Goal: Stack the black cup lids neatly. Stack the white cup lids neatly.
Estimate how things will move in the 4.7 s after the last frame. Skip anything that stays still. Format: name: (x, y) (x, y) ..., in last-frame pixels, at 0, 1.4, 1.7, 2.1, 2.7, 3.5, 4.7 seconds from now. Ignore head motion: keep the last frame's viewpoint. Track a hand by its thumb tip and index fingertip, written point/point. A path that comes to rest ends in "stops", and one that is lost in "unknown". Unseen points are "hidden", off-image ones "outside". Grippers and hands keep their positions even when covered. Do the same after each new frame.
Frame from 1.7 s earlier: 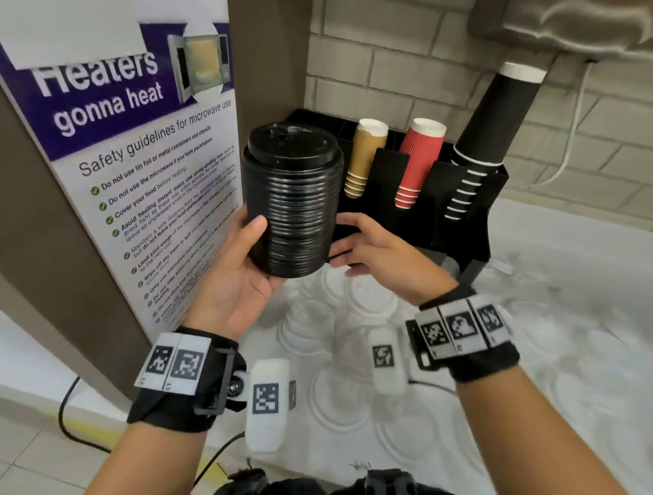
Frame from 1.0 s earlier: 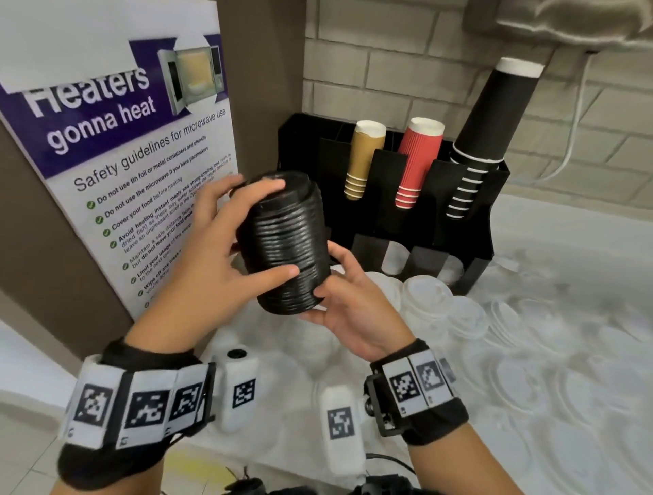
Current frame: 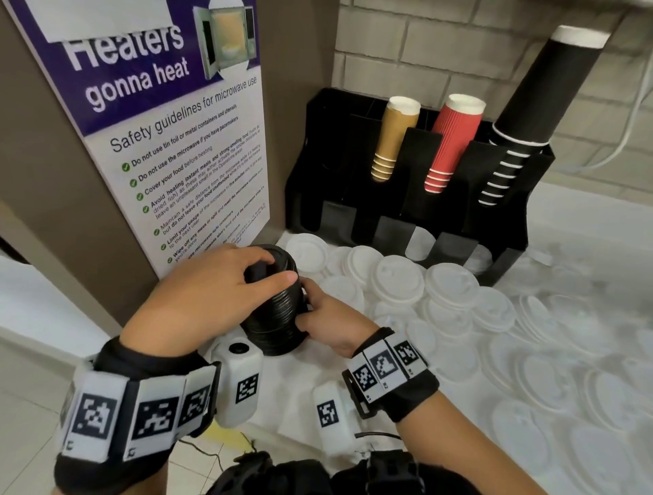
stack of black cup lids: (272, 304) (258, 287) stops
stack of white cup lids: (419, 243) (419, 243) (421, 235) (423, 227) (425, 217) (350, 238) (371, 238)
left hand: (295, 272)/(284, 255) (343, 254)/(332, 236) (386, 233)/(396, 229) (364, 235)/(379, 229) (366, 238)/(374, 228) (358, 234)/(358, 193) (353, 212)/(365, 197)
right hand: (293, 322)/(286, 277) (349, 257)/(342, 245) (423, 184)/(420, 185) (405, 219)/(407, 222) (430, 195)/(434, 191) (374, 221)/(378, 199) (370, 266)/(371, 203)

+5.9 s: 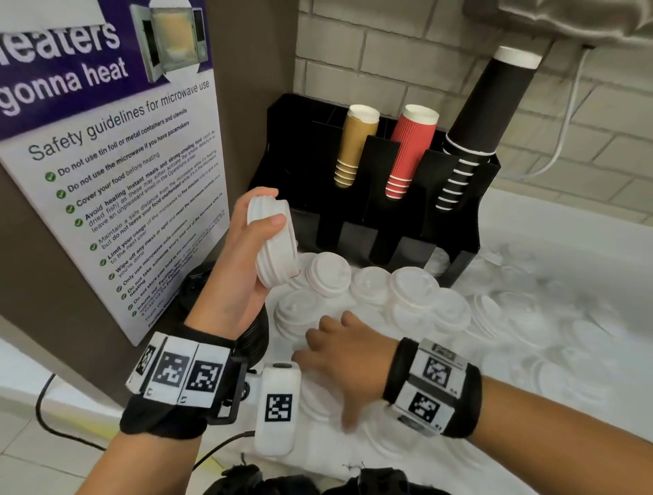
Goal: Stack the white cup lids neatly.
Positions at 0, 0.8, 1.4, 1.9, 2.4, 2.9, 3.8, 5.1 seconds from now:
stack of white cup lids: (273, 241) (283, 237) (317, 255) (306, 246) (317, 252) (307, 253) (310, 235) (259, 220)
white cup lid: (320, 396) (346, 247) (336, 256) hidden hidden hidden hidden hidden
white cup lid: (391, 434) (391, 434) (391, 434) (391, 434) (393, 440) (381, 345) hidden hidden
white cup lid: (300, 312) (300, 312) (300, 312) (300, 312) (300, 312) (300, 312) (300, 312) (287, 319)
left hand: (281, 222)/(283, 194) (294, 218)/(296, 186) (326, 233)/(330, 201) (318, 234)/(314, 199) (333, 244)/(326, 200) (320, 236)/(316, 205) (326, 219)/(314, 191) (271, 204)/(259, 171)
right hand: (343, 422)/(294, 360) (332, 276)/(351, 220) (328, 284)/(336, 216) (360, 389)/(334, 348) (422, 438)/(376, 429) (366, 358)/(358, 286) (346, 260)/(344, 204) (301, 329)/(270, 293)

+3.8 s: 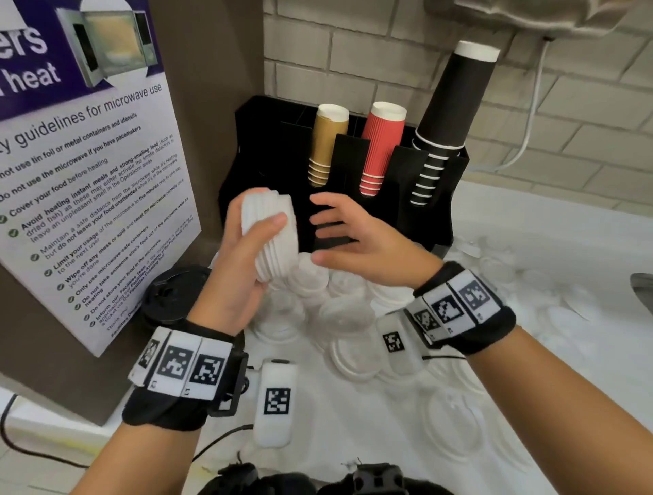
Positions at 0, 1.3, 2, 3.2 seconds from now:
stack of white cup lids: (270, 235) (215, 222) (210, 198) (195, 200)
white cup lid: (278, 316) (262, 321) (285, 265) hidden
left hand: (283, 218)/(274, 191) (221, 205)/(215, 173) (223, 181)/(208, 148) (207, 182)/(188, 151)
right hand: (310, 258)/(309, 203) (277, 331)/(247, 296) (273, 278)/(258, 227) (261, 179)/(253, 174)

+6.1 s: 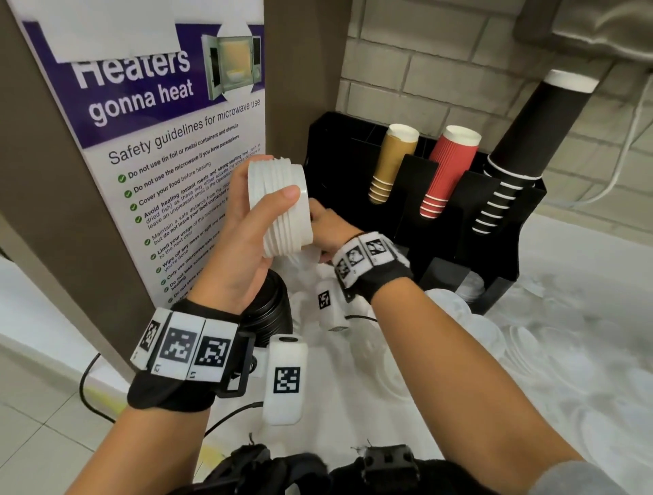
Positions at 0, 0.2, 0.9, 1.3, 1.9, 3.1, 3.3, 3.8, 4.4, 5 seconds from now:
stack of white cup lids: (280, 206) (300, 213) (329, 233) (303, 212) (293, 206) (333, 212) (333, 210) (328, 205) (374, 237) (348, 226)
white cup lid: (304, 257) (346, 216) (346, 235) hidden hidden hidden hidden hidden hidden hidden
white cup lid: hidden hidden hidden hidden hidden hidden hidden (374, 224) (401, 240) hidden
left hand: (293, 192)/(279, 159) (316, 202)/(303, 168) (341, 230)/(330, 183) (313, 209)/(302, 163) (301, 202)/(294, 157) (344, 204)/(332, 163) (346, 203)/(330, 161) (341, 199)/(327, 160) (387, 232)/(375, 190) (364, 222)/(345, 185)
right hand: (285, 226)/(290, 218) (350, 201)/(342, 191) (347, 239)/(350, 195) (337, 290)/(365, 264) (343, 263)/(351, 255) (333, 314)/(335, 271) (334, 317)/(335, 288) (368, 220)/(373, 192) (396, 250)/(397, 201) (380, 308)/(381, 264)

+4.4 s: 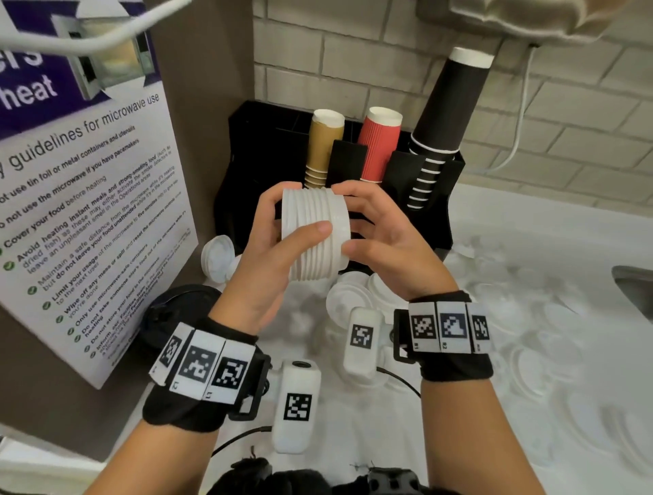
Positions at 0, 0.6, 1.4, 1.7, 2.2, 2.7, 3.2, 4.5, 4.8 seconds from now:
stack of white cup lids: (314, 234) (285, 226) (290, 232) (291, 232) (264, 231) (279, 243) (320, 263) (297, 259) (292, 259)
white cup lid: (349, 302) (351, 300) (284, 311) stops
white cup lid: hidden (364, 362) (341, 371) (325, 351) (328, 350) (320, 337) (349, 263) hidden hidden
left hand: (326, 228)/(308, 184) (301, 220)/(275, 182) (304, 229)/(276, 184) (305, 228)/(276, 184) (279, 226)/(251, 183) (292, 238)/(267, 196) (333, 263)/(312, 214) (309, 262)/(285, 211) (307, 258)/(277, 210)
right hand: (338, 244)/(331, 193) (334, 301)/(327, 256) (349, 410)/(315, 307) (342, 389)/(300, 325) (305, 294)/(295, 243) (321, 363)/(307, 311) (347, 270)/(343, 226) (338, 323)/(345, 272) (329, 335)/(331, 289)

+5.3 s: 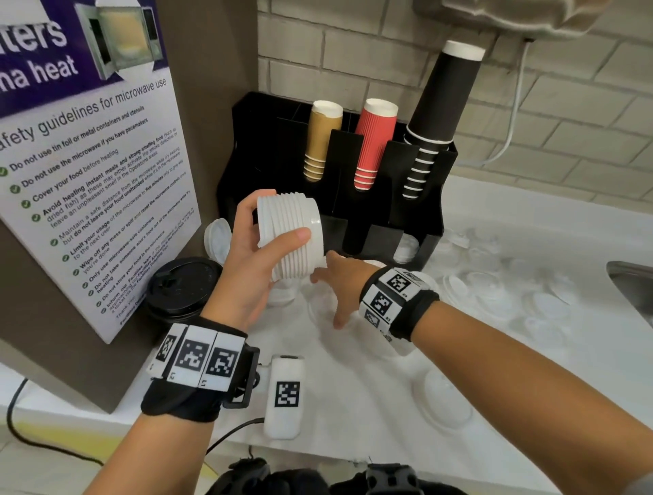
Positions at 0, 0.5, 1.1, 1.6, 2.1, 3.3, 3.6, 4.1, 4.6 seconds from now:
stack of white cup lids: (290, 235) (292, 235) (307, 247) (320, 250) (309, 249) (322, 266) (321, 265) (326, 274) (330, 323)
white cup lid: (324, 305) (327, 318) (352, 248) (347, 249) hidden hidden hidden hidden hidden
white cup lid: hidden hidden hidden hidden (370, 280) (350, 239) (345, 239) (332, 258) hidden
left hand: (299, 232)/(277, 190) (303, 233)/(279, 190) (315, 247)/(297, 205) (332, 248)/(313, 212) (283, 231)/(308, 231) (298, 241)/(318, 236) (297, 240)/(319, 237) (306, 247)/(320, 245) (335, 308)/(335, 293)
right hand: (338, 328)/(314, 279) (335, 344)/(315, 297) (357, 263)/(350, 215) (343, 263)/(353, 218) (363, 225)/(356, 226) (345, 258)/(347, 225) (337, 258)/(344, 225) (320, 282)/(322, 246) (376, 333)/(387, 301)

